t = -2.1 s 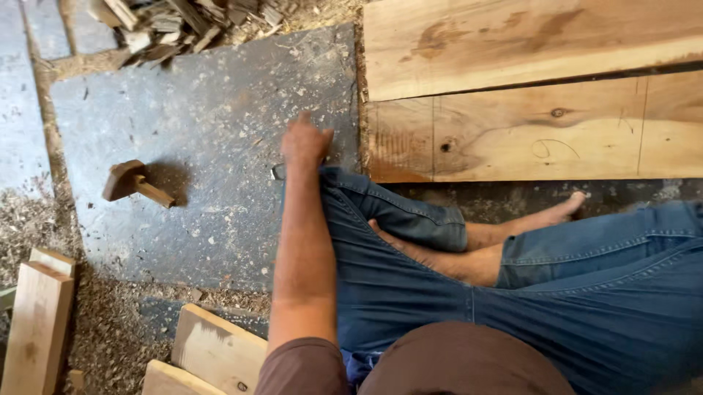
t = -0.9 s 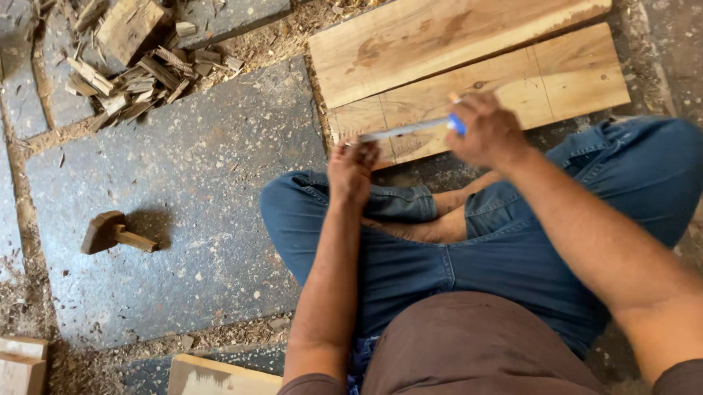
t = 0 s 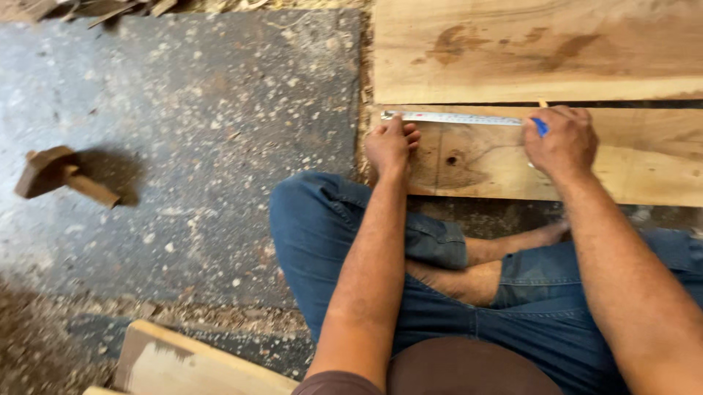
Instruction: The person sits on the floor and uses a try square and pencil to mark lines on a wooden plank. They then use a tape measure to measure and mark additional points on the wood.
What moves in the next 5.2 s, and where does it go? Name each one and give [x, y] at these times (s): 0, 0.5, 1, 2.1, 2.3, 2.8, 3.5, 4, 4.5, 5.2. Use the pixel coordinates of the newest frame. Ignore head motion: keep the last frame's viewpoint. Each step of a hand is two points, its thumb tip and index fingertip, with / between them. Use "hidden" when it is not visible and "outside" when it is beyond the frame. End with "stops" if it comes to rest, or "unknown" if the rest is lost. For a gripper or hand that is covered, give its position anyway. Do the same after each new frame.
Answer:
blue tape measure: [538, 127] [532, 120] [522, 121] [521, 125] [522, 126] [519, 126] [519, 126] [601, 123] outside outside
pencil: [544, 105] hidden hidden [530, 107] [531, 108] [527, 108] [531, 108] hidden hidden hidden
left hand: [396, 114]/[401, 123] [394, 113]/[399, 122] [392, 115]/[397, 124] [499, 161]/[480, 123] [500, 160]/[481, 123] [499, 160]/[479, 122] [498, 159]/[479, 121] [502, 153]/[480, 115] [505, 152]/[482, 113] [496, 166]/[484, 115]
right hand: [524, 123]/[531, 122] [517, 118]/[527, 117] [510, 121]/[523, 118] [509, 126]/[522, 123] [509, 125]/[522, 124] [506, 126]/[520, 124] [505, 124]/[519, 122] [597, 120]/[595, 118] outside outside

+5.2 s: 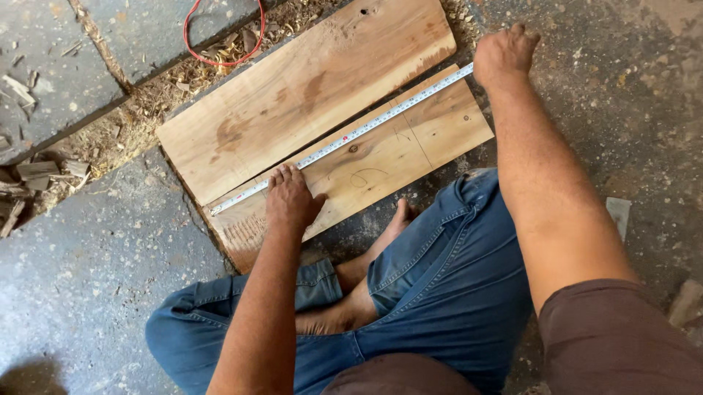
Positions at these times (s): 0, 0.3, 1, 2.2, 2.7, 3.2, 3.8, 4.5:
blue tape measure: [479, 67] [480, 66] [469, 71] [461, 85] [389, 115] [432, 94] [440, 98] [483, 160]
left hand: [325, 196]/[289, 164] [323, 203]/[290, 164] [317, 204]/[286, 165] [313, 184]/[298, 165] [296, 188]/[283, 168] [305, 168]/[295, 156] [302, 170]/[286, 149] [225, 242]/[201, 233]
right hand: [486, 58]/[494, 54] [489, 59]/[497, 59] [483, 61]/[494, 52] [452, 65]/[466, 40] unknown

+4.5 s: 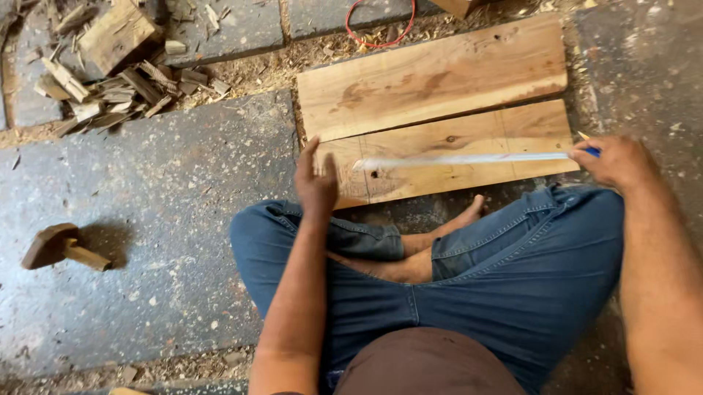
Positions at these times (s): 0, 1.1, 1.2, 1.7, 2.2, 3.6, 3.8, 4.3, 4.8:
blue tape measure: [591, 153] [655, 233] stops
pencil: [584, 137] [678, 187] [673, 147] [634, 112] [599, 82] hidden hidden hidden hidden
narrow wooden plank with pencil lines: [445, 154] [445, 154] [445, 154] [446, 151] [439, 149] [479, 151] [486, 156] [439, 122] [519, 37]
left hand: [330, 161]/[318, 145] [298, 135]/[295, 131] [299, 128]/[294, 124] [307, 129]/[304, 134] [303, 117]/[297, 120] [329, 191]/[327, 167] [339, 197]/[336, 175] [339, 220]/[341, 200] [385, 217]/[388, 198]
right hand: [570, 155]/[579, 149] [648, 185]/[665, 180] [645, 153]/[657, 147] [579, 97]/[585, 105] [576, 76]/[585, 78] [558, 143]/[575, 155] [498, 136]/[512, 145] [475, 116]/[470, 115] [582, 36]/[597, 3]

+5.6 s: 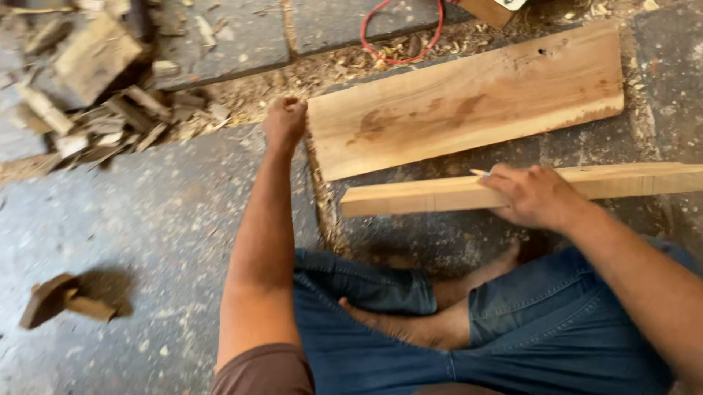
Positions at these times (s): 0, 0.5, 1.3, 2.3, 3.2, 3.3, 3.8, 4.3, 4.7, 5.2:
pencil: [481, 173] [486, 187] [491, 162] [474, 103] [496, 96] [493, 93] [482, 112] [441, 178] [437, 170] [444, 170]
narrow wooden plank with pencil lines: [533, 187] [538, 199] [508, 185] [455, 166] [466, 168] [467, 165] [483, 170] [495, 161] [493, 163] [488, 160]
wide wooden plank with brown stains: [467, 102] [481, 117] [492, 153] [468, 127] [464, 115] [465, 113] [492, 129] [492, 128] [484, 133] [475, 134]
left hand: [303, 104]/[295, 105] [302, 89]/[307, 102] [294, 154]/[331, 143] [290, 179]/[321, 164] [354, 185]/[319, 168] [353, 186]/[321, 168] [311, 180]/[327, 163] [308, 178]/[330, 159] [310, 170]/[332, 156] [322, 166]/[328, 149]
right hand: [497, 212]/[484, 180] [495, 225]/[487, 194] [477, 196]/[485, 172] [458, 174]/[468, 123] [483, 162]/[496, 120] [481, 160]/[495, 117] [461, 178]/[478, 125] [430, 181]/[432, 173] [428, 165]/[429, 166] [435, 167]/[436, 168]

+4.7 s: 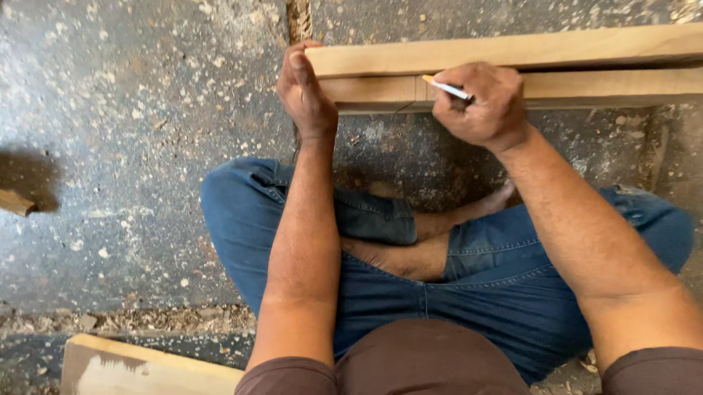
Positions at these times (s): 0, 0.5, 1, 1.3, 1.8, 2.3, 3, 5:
pencil: [448, 89] [458, 90] [467, 81] hidden hidden hidden [459, 42] [455, 42]
narrow wooden plank with pencil lines: [516, 90] [515, 84] [526, 85] [522, 72] [487, 82] [469, 79] [526, 58] hidden
wide wooden plank with brown stains: [516, 50] [508, 50] [524, 46] [509, 31] [485, 32] [467, 19] [523, 15] hidden
left hand: [294, 58]/[320, 48] [313, 56]/[318, 36] [405, 108]/[397, 17] [397, 92]/[381, 28] [437, 85]/[424, 11] [437, 43]/outside [423, 89]/outside unknown
right hand: [438, 82]/[440, 82] [449, 84]/[450, 86] [460, 83]/[456, 83] [482, 76]/[495, 44] [476, 53]/outside [467, 25]/[483, 0] [449, 40]/[450, 38] [455, 35]/[448, 37]

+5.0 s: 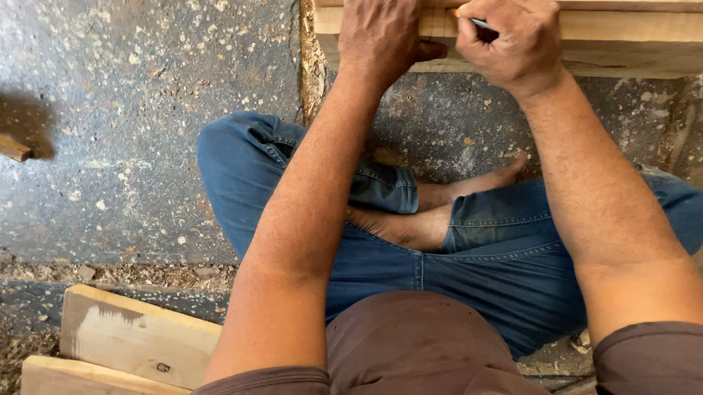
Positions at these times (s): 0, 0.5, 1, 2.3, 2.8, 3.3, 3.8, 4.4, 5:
pencil: [476, 22] [479, 28] [483, 27] [544, 68] [528, 61] [489, 79] [480, 85] [519, 51] [528, 48]
narrow wooden plank with pencil lines: hidden hidden [537, 48] [621, 86] [598, 103] [581, 112] [573, 114] [590, 88] [611, 85]
wide wooden plank with brown stains: hidden hidden [564, 10] [624, 15] [616, 23] [623, 15] [622, 12] [615, 5] [617, 5]
right hand: [476, 14]/[467, 16] [477, 13]/[467, 17] [483, 21]/[478, 24] [521, 86]/[537, 56] [487, 107]/[514, 77] [491, 112]/[490, 91] [489, 119]/[477, 91] [491, 85]/[523, 48] [524, 73]/[532, 36]

